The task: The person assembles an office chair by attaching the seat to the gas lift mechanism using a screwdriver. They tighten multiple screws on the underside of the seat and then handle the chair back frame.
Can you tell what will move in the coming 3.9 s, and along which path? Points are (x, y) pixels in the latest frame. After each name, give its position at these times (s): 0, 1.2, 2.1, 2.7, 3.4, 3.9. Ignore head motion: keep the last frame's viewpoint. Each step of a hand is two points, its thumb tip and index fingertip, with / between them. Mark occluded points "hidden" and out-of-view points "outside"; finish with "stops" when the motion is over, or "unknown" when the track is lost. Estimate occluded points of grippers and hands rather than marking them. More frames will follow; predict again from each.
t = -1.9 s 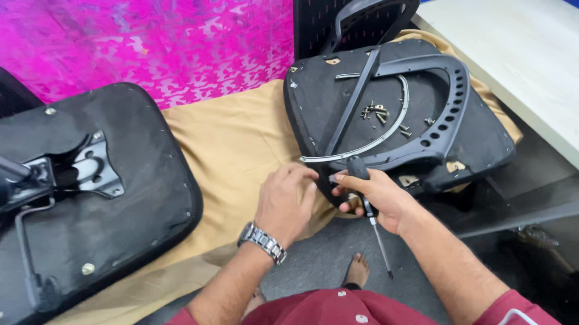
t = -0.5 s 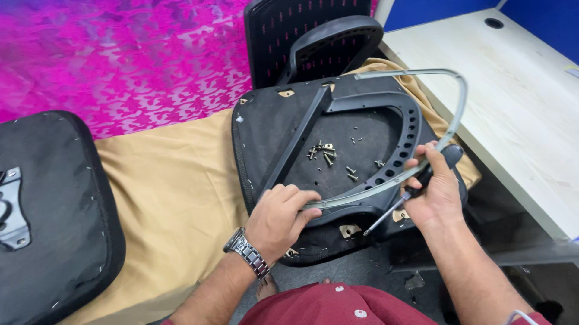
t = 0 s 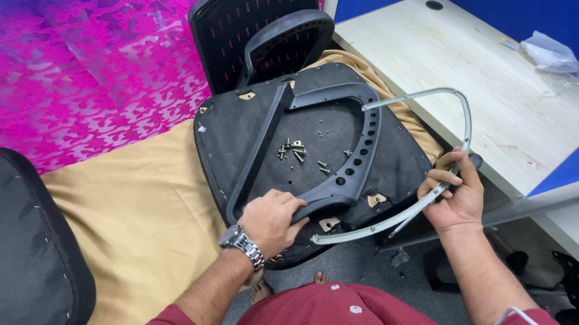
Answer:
black-handled screwdriver: (434, 194) (362, 150) (239, 133) (226, 137) stops
curved silver trim strip: (443, 187) (351, 152) (204, 127) (185, 127) (185, 128) (194, 121)
black perforated loop armrest frame: (330, 172) (204, 149) (225, 154) (222, 152) (219, 153) (223, 150)
left hand: (306, 221)/(302, 207) (179, 192)/(215, 186) (202, 203)/(230, 204) (205, 205)/(229, 206) (208, 204)/(231, 207) (209, 201)/(233, 205)
right hand: (464, 150)/(460, 151) (370, 99)/(361, 98) (202, 105)/(205, 105) (187, 111)/(191, 111) (186, 114)/(190, 110) (195, 108)/(207, 101)

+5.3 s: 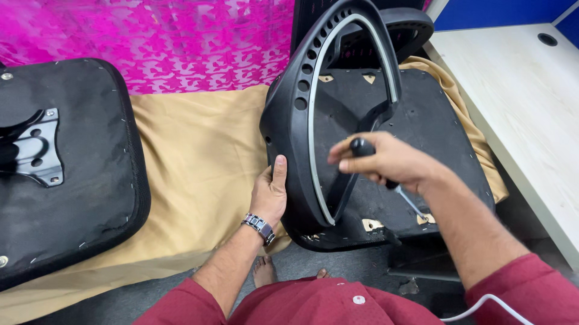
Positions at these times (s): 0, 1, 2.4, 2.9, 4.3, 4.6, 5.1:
black-handled screwdriver: (389, 181) (350, 202) (379, 110) (380, 112) (390, 113) (362, 86) (381, 88)
curved silver trim strip: (313, 86) (293, 93) (276, 111) (274, 113) (285, 94) (285, 91) (284, 88)
black perforated loop armrest frame: (306, 116) (287, 120) (278, 134) (275, 136) (286, 132) (284, 130) (281, 133)
left hand: (283, 157)/(293, 171) (268, 157)/(279, 168) (256, 165)/(258, 190) (255, 161)/(250, 170) (280, 121)/(283, 91) (281, 113)/(287, 84) (281, 105)/(290, 76)
right hand: (344, 169)/(334, 156) (320, 209)/(316, 200) (366, 117)/(377, 83) (370, 117)/(367, 91) (365, 103)/(359, 80) (357, 92)/(354, 76) (348, 85)/(337, 59)

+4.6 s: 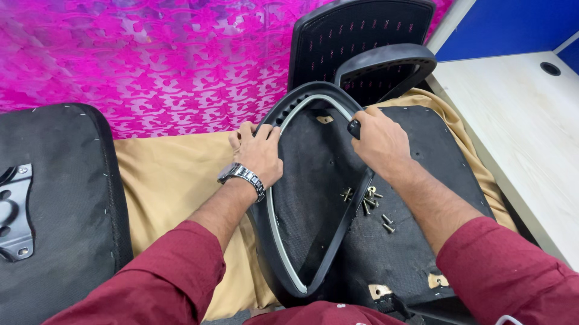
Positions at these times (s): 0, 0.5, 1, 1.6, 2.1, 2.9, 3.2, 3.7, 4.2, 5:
black-handled screwdriver: (362, 134) (383, 134) (370, 120) (377, 110) (376, 111) (404, 159) (407, 172) (371, 159) (385, 263) (331, 282)
curved silver trim strip: (277, 137) (276, 133) (284, 123) (286, 122) (290, 124) (275, 148) (274, 156) (268, 172) (264, 178) (222, 163)
black perforated loop armrest frame: (276, 181) (273, 181) (276, 179) (279, 179) (280, 178) (277, 184) (275, 192) (270, 198) (268, 201) (250, 175)
left hand: (273, 161)/(279, 129) (273, 152)/(283, 120) (281, 129)/(293, 105) (285, 126)/(298, 103) (295, 117)/(307, 97) (273, 189)/(275, 152) (272, 189)/(272, 154) (283, 230)/(275, 195) (334, 284)/(325, 247) (281, 236)/(247, 213)
right hand: (356, 139)/(353, 122) (347, 130)/(334, 101) (342, 117)/(327, 95) (340, 112)/(319, 93) (334, 111)/(316, 94) (362, 151)/(352, 121) (366, 165)/(355, 129) (361, 168)/(355, 135) (354, 223)/(362, 208) (288, 245)/(282, 232)

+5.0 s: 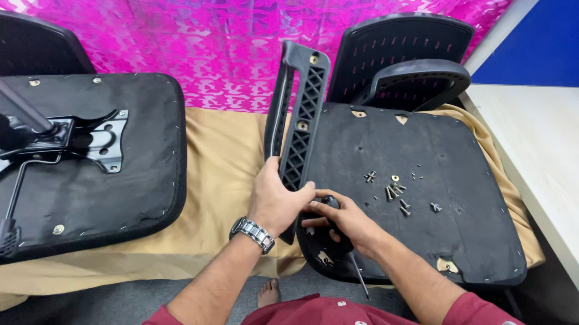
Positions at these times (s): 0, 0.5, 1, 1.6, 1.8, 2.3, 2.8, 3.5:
black-handled screwdriver: (346, 242) (335, 233) (411, 239) (472, 275) (474, 277) (439, 255) (370, 239) (373, 209)
black perforated loop armrest frame: (294, 135) (283, 144) (395, 147) (482, 186) (481, 187) (428, 164) (321, 164) (305, 149)
left hand: (313, 182)/(288, 162) (277, 168)/(270, 155) (357, 191)/(351, 177) (381, 202)/(383, 198) (391, 198)/(389, 196) (315, 162)/(317, 163) (246, 184)/(251, 184) (240, 181)/(241, 180)
right hand: (314, 202)/(309, 195) (328, 172)/(325, 185) (415, 184)/(414, 179) (511, 224)/(493, 220) (510, 225)/(491, 221) (452, 200)/(447, 197) (354, 190)/(350, 178) (339, 168)/(347, 168)

